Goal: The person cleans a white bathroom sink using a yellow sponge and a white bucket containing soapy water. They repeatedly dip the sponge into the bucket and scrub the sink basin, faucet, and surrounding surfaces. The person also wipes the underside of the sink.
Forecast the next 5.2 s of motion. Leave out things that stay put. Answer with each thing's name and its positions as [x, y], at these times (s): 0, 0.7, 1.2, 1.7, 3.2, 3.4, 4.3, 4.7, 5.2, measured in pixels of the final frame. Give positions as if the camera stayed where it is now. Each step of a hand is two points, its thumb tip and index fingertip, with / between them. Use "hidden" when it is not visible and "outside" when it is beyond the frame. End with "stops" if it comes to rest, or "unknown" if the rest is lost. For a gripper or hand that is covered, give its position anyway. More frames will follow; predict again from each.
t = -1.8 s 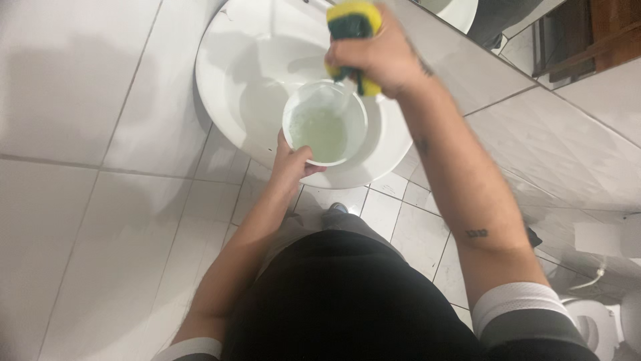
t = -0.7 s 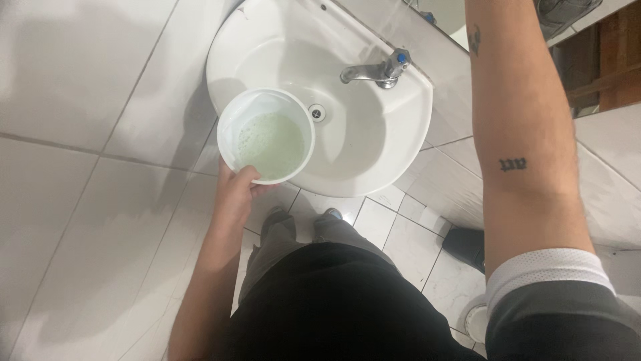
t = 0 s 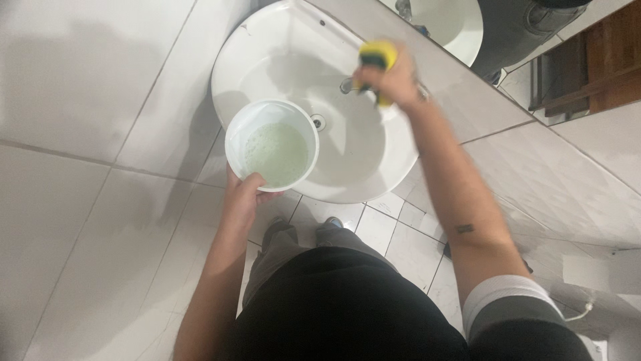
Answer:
white plastic bucket: [272, 146] [274, 163] [284, 161] [271, 162] [283, 160] [281, 163] [271, 170] [272, 167] [273, 161]
yellow and green sponge: [377, 68] [256, 166] [277, 181] [254, 167] [385, 119] [422, 124] [385, 171] [353, 187] [333, 189]
left hand: [262, 177]/[244, 146] [264, 188]/[248, 163] [271, 190]/[258, 164] [263, 190]/[253, 161] [269, 190]/[258, 156] [268, 191]/[255, 158] [261, 200]/[250, 169] [261, 200]/[247, 168] [262, 191]/[247, 161]
right hand: [355, 82]/[361, 66] [270, 172]/[252, 149] [285, 190]/[265, 181] [269, 188]/[263, 173] [366, 132]/[374, 100] [407, 131]/[429, 110] [378, 184]/[375, 163] [345, 195]/[344, 189] [322, 199]/[320, 192]

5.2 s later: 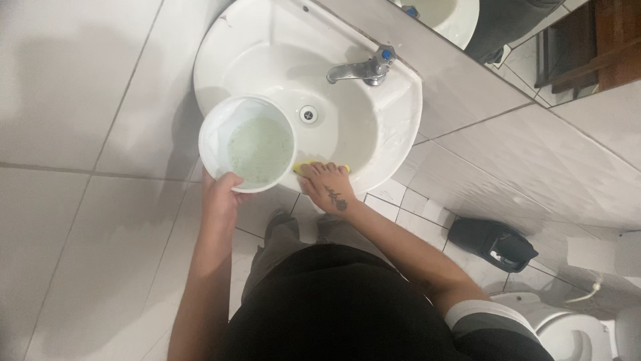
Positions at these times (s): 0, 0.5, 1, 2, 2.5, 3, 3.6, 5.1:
white plastic bucket: [247, 144] [221, 134] [227, 137] [228, 150] [218, 147] [212, 149] [211, 148] [207, 156]
yellow and green sponge: [317, 168] [301, 164] [340, 164] [303, 164] [285, 164] [341, 133] [315, 145] [367, 102]
left hand: [237, 176]/[222, 145] [191, 158]/[174, 123] [193, 156]/[192, 96] [221, 152]/[209, 97] [210, 138]/[199, 98] [201, 136]/[189, 101] [201, 135]/[190, 100] [197, 145]/[181, 108]
right hand: [306, 180]/[305, 172] [298, 171]/[305, 168] [330, 174]/[340, 167] [273, 178]/[276, 177] [291, 176]/[291, 172] [328, 154]/[324, 146] [305, 154]/[302, 145] [353, 120]/[365, 94]

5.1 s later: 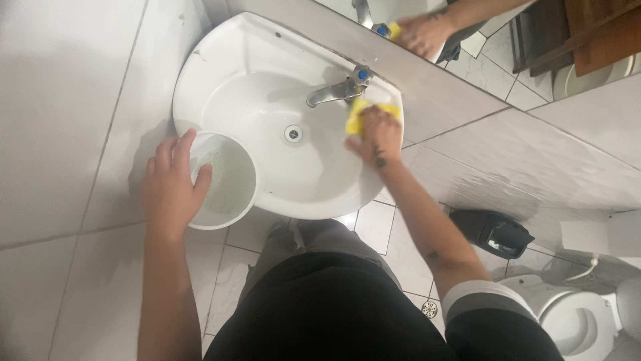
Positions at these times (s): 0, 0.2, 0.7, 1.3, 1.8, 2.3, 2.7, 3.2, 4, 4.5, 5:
yellow and green sponge: [369, 116] [381, 102] [382, 102] [377, 127] [354, 112] [376, 119] [386, 124] [362, 182] [307, 204] [349, 176] [328, 157]
right hand: [355, 134]/[366, 109] [363, 121]/[374, 98] [367, 121]/[367, 106] [362, 143]/[363, 123] [340, 136]/[338, 117] [360, 143]/[360, 126] [364, 148]/[369, 123] [343, 202]/[347, 179] [296, 230]/[292, 203] [328, 203]/[333, 186] [319, 180]/[320, 167]

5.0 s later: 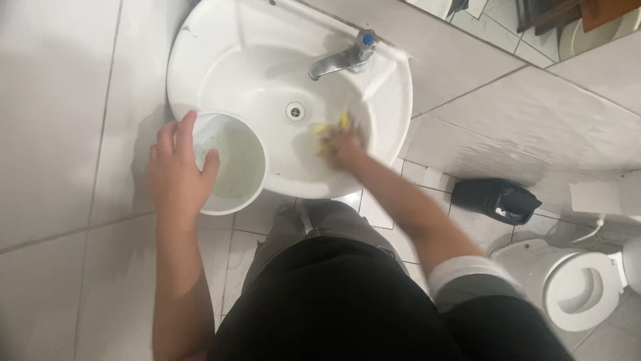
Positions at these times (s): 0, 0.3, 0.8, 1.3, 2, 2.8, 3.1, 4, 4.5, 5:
white plastic bucket: [222, 162] [220, 164] [223, 171] [160, 108] [171, 122] [166, 126] [158, 157] [170, 186] [181, 153] [194, 154]
yellow and green sponge: [330, 134] [342, 146] [311, 172] [316, 159] [294, 155] [288, 163] [286, 166] [204, 55] [265, 176] [273, 173]
left hand: [213, 156]/[191, 116] [210, 156]/[191, 118] [189, 177]/[186, 157] [154, 160]/[121, 120] [165, 170]/[135, 133] [162, 176]/[133, 142] [151, 204]/[122, 169] [154, 223]/[131, 192] [171, 193]/[148, 157] [178, 190]/[158, 156]
right hand: [321, 157]/[323, 145] [326, 169]/[327, 155] [309, 186]/[308, 174] [318, 172]/[312, 162] [303, 166]/[292, 155] [241, 167]/[230, 158] [292, 190]/[278, 181] [197, 80]/[190, 61] [269, 192]/[258, 178] [278, 184]/[278, 174]

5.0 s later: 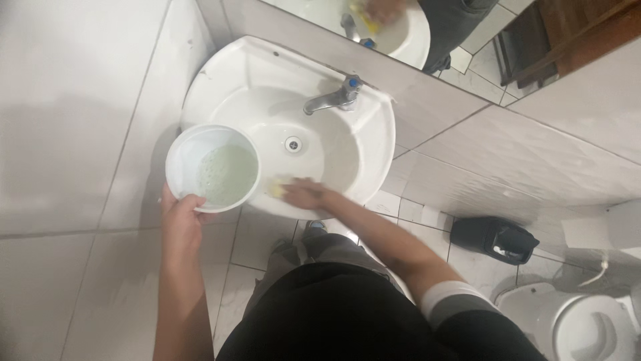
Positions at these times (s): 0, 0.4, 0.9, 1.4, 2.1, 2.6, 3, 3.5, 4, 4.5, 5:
white plastic bucket: [212, 168] [212, 174] [220, 175] [220, 175] [222, 180] [223, 182] [219, 186] [217, 187] [218, 189] [217, 185] [216, 183]
yellow and green sponge: [280, 189] [320, 187] [303, 200] [296, 200] [309, 203] [283, 187] [263, 175] [239, 161] [220, 102] [231, 77] [227, 71]
left hand: [200, 199]/[182, 171] [199, 201]/[163, 170] [207, 204]/[190, 146] [210, 207]/[195, 144] [233, 185]/[190, 145] [249, 186]/[193, 153] [241, 186]/[186, 160] [236, 183]/[187, 163] [234, 183]/[189, 166] [233, 179]/[189, 163] [233, 177]/[189, 162]
right hand: [285, 198]/[285, 191] [319, 192]/[321, 185] [303, 201]/[302, 194] [295, 205]/[295, 194] [309, 208]/[307, 201] [262, 196]/[256, 192] [225, 186]/[220, 178] [232, 197]/[226, 186] [215, 119]/[213, 107] [222, 99]/[219, 84] [217, 95]/[212, 76]

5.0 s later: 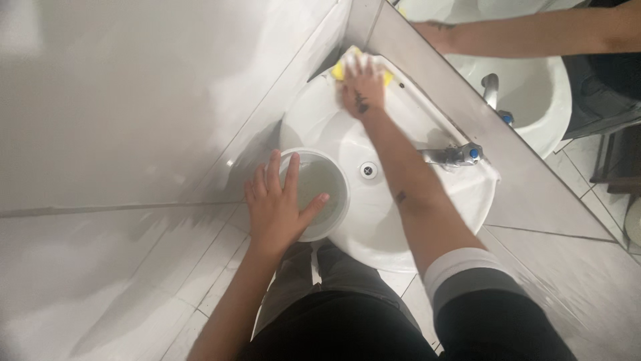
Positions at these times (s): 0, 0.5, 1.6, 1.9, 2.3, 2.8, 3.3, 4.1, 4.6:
white plastic bucket: [307, 195] [304, 194] [313, 205] [315, 205] [317, 204] [312, 198] [306, 193] [309, 187] [304, 193]
yellow and green sponge: [360, 71] [369, 81] [371, 122] [371, 168] [371, 226] [336, 218] [324, 203] [327, 217] [344, 217]
left hand: [327, 199]/[293, 159] [325, 199]/[293, 158] [323, 207]/[312, 166] [329, 208]/[316, 163] [324, 205]/[322, 164] [320, 195]/[316, 154] [323, 203]/[310, 152] [323, 193]/[306, 146] [320, 195]/[307, 148]
right hand: [337, 89]/[342, 68] [346, 96]/[357, 76] [364, 132]/[363, 118] [314, 181]/[315, 167] [368, 239]/[366, 227] [338, 231]/[337, 212] [322, 215]/[321, 199] [328, 229]/[330, 209] [330, 217]/[334, 210]

